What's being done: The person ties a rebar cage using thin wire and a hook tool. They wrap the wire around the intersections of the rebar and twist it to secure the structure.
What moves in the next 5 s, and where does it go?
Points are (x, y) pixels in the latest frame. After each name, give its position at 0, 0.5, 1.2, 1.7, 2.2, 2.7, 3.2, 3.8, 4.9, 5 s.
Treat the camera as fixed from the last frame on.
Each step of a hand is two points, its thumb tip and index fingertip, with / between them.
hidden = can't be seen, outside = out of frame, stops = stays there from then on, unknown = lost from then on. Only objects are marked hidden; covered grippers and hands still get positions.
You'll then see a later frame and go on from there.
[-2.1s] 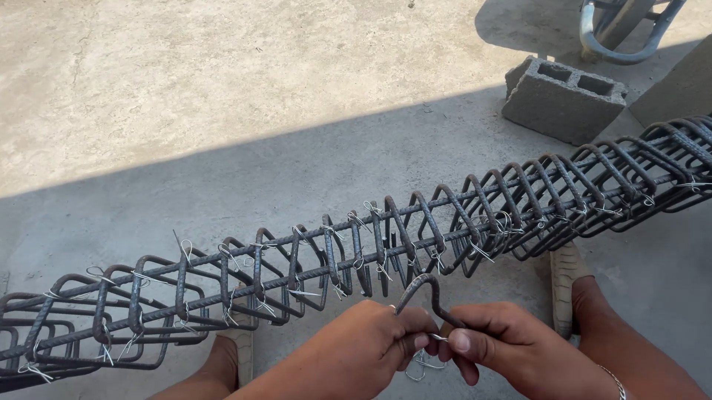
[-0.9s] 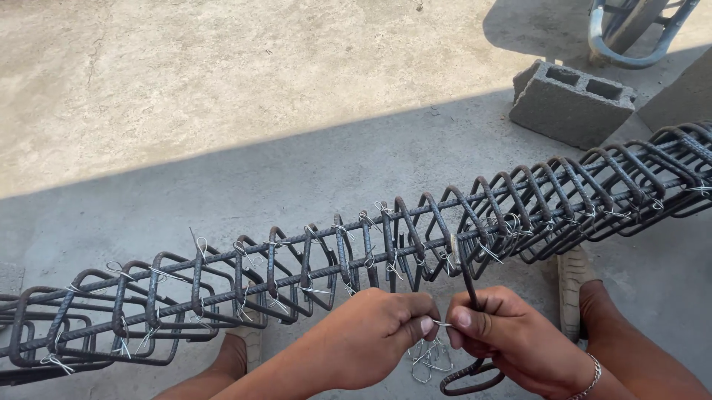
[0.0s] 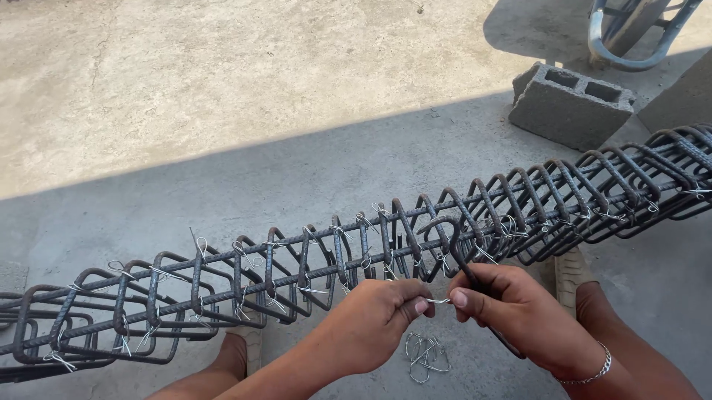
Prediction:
steel rebar tying hook: (476, 284) (450, 313) (516, 243) (546, 242) (538, 241) (534, 244) (518, 247) (494, 284) (477, 364) (475, 372)
thin silver tie wire: (439, 301) (423, 323) (450, 240) (475, 238) (464, 236) (470, 239) (459, 245) (450, 299) hidden hidden
left hand: (417, 306)/(425, 316) (405, 327)/(412, 342) (377, 197)/(357, 200) (394, 217)/(377, 208) (403, 222)/(382, 209) (394, 212)/(383, 204) (395, 222)/(384, 212) (426, 304)/(438, 299) (453, 376)/(434, 367) (443, 352)/(430, 346)
right hand: (453, 295)/(449, 310) (438, 326)/(449, 330) (495, 255)/(491, 253) (528, 258)/(523, 255) (516, 254)/(512, 249) (515, 256)/(513, 250) (500, 259)/(499, 259) (471, 303)/(465, 306) (498, 336)/(452, 383) (478, 371)/(475, 370)

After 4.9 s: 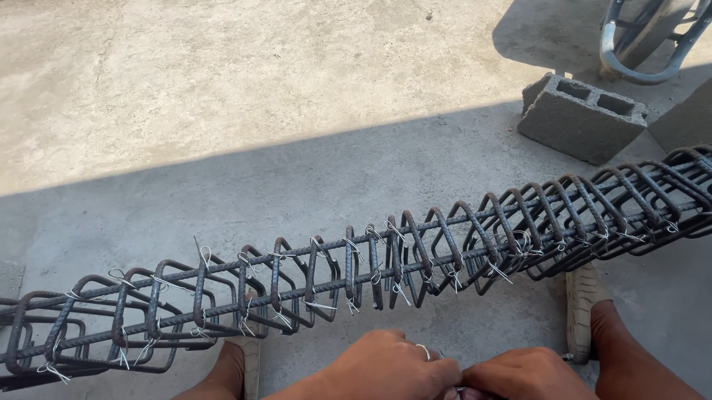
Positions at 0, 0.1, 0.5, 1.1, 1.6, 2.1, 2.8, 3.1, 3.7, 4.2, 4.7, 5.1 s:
steel rebar tying hook: (485, 382) (483, 391) (498, 351) (514, 291) (504, 293) (520, 288) (551, 291) (542, 299) (525, 302) (457, 321) (466, 328) (471, 340)
thin silver tie wire: hidden hidden hidden (470, 303) (479, 315) (498, 330) (491, 336) (478, 322) (461, 321) (446, 287) (443, 324) (440, 368)
left hand: (462, 396)/(441, 384) (452, 371)/(439, 364) (467, 339)/(461, 343) (448, 312)/(454, 318) (464, 331)/(481, 339) (489, 349)/(503, 358) (473, 338)/(486, 358) (467, 325)/(481, 342) (435, 329)/(449, 333) (445, 313)/(443, 299) (471, 375)/(458, 389) (473, 348)/(471, 342)
right hand: (510, 355)/outside (486, 390)/(484, 389) (499, 357)/(474, 335) (515, 304)/(510, 283) (521, 278)/(497, 282) (521, 300)/(500, 315) (506, 324)/(517, 301) (484, 306)/(490, 288) (489, 301)/(474, 296) (452, 336)/(447, 338) (497, 327)/(457, 341) (506, 329)/(511, 265)

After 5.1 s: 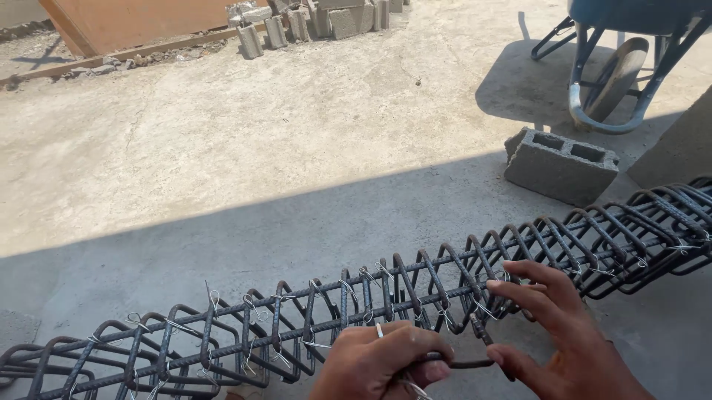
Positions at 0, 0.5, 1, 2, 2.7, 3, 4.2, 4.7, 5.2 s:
steel rebar tying hook: (451, 364) (483, 297) (508, 297) (473, 316) (509, 306) (642, 217) (489, 317) (470, 329) (459, 334)
thin silver tie wire: (416, 389) (391, 240) (374, 251) (385, 262) (387, 260) (387, 242) (382, 257) (381, 258) (383, 264)
left hand: (446, 368)/(444, 362) (376, 259)/(386, 241) (346, 250)/(364, 244) (380, 251)/(389, 254) (382, 248)/(389, 252) (381, 224)/(389, 225) (375, 241)/(382, 244) (370, 249)/(377, 249) (371, 249)/(379, 249)
right hand: (488, 355)/(488, 291) (520, 334)/(498, 308) (517, 334)/(499, 293) (491, 361)/(481, 314) (542, 329)/(507, 305) (696, 269)/(661, 237) (504, 350)/(483, 317) (481, 367)/(469, 326) (473, 371)/(465, 339)

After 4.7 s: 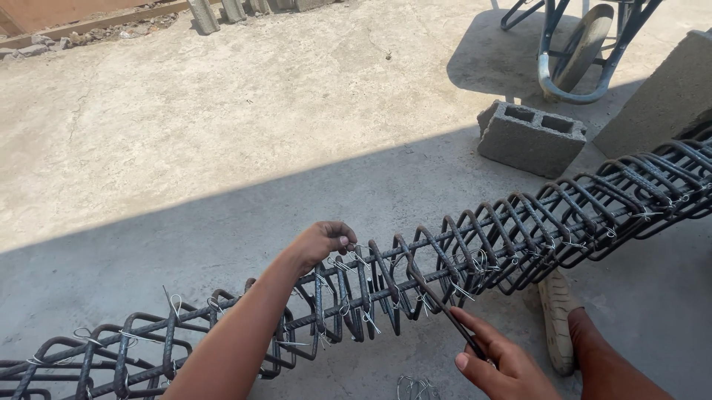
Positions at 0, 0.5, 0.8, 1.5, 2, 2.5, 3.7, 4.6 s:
steel rebar tying hook: (452, 318) (440, 321) (433, 318) (434, 323) (457, 323) (460, 304) (444, 316) (388, 324)
thin silver tie wire: (358, 250) (361, 257) (361, 256) (360, 255) (363, 259) (361, 257) (379, 258) hidden
left hand: (346, 242)/(354, 242) (347, 242)/(356, 241) (346, 242)/(354, 242) (349, 240)/(356, 239) (358, 244)/(358, 248) (345, 247)/(356, 249) (356, 230)/(372, 228) (393, 254)/(398, 255)
right hand: (463, 356)/(450, 314) (456, 357)/(446, 325) (440, 360)/(438, 325) (454, 369)/(430, 325) (499, 354)/(442, 320) (523, 333)/(454, 306) (475, 363)/(433, 317) (387, 377)/(380, 300)

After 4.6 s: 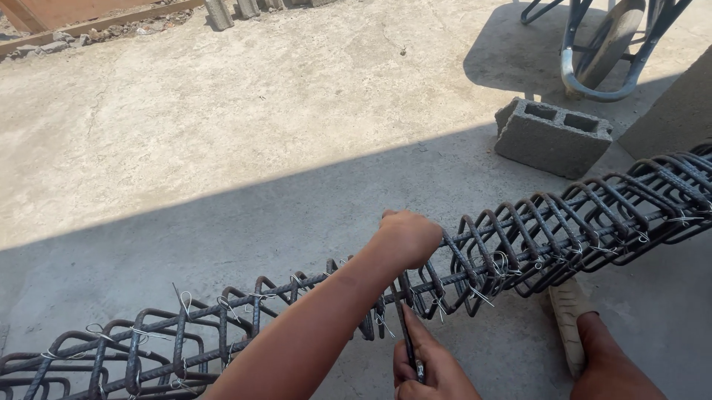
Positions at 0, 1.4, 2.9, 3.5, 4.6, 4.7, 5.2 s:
steel rebar tying hook: (404, 328) (415, 338) (331, 345) (378, 302) (517, 245) (538, 257) (555, 297)
thin silver tie wire: hidden (404, 248) (384, 261) hidden (397, 256) stops
thin silver tie wire: hidden hidden hidden hidden outside outside (432, 394)
left hand: (410, 256)/(415, 257) (400, 246)/(404, 244) (380, 243)/(395, 237) (393, 247)/(415, 236) outside/(439, 391) (440, 384)/(439, 363) (423, 391)/(414, 374)
right hand: (403, 382)/(396, 303) (417, 360)/(395, 326) (290, 388)/(309, 345) (358, 326)/(352, 288) (528, 203)/(506, 201) (531, 219)/(508, 218) (543, 257)/(514, 251)

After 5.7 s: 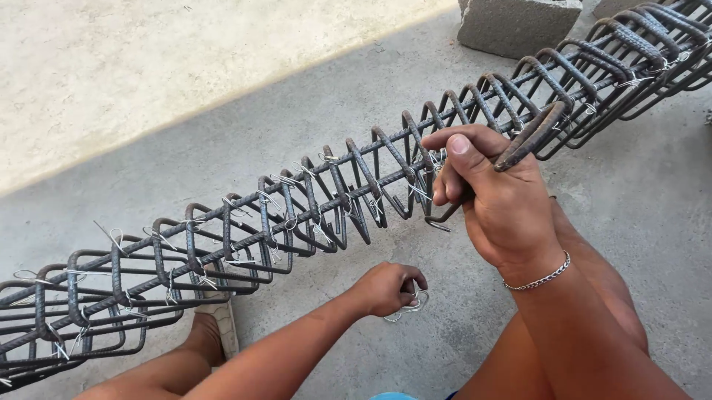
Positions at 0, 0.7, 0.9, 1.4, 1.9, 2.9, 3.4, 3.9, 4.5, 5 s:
steel rebar tying hook: (484, 178) (406, 283) (402, 273) (388, 267) (386, 263) (435, 195) (445, 189) (434, 194) (415, 231) (389, 239)
thin silver tie wire: (415, 291) (349, 278) (345, 280) (339, 277) (338, 265) (369, 182) (384, 174) (380, 179) (359, 233) (332, 245)
left hand: (411, 305)/(422, 292) (327, 301)/(332, 275) (320, 304)/(341, 283) (321, 270)/(331, 295) (321, 252)/(324, 267) (286, 149)/(286, 154) (344, 160)/(326, 160) (350, 168)/(333, 159) (319, 197)/(329, 193) (305, 255)/(320, 269)
right hand: (454, 144)/(432, 147) (376, 286)/(358, 307) (369, 284)/(367, 305) (359, 286)/(343, 295) (361, 268)/(356, 295) (406, 202)/(411, 229) (414, 196)/(421, 225) (421, 210)/(412, 225) (408, 235)/(393, 263) (374, 249)/(370, 261)

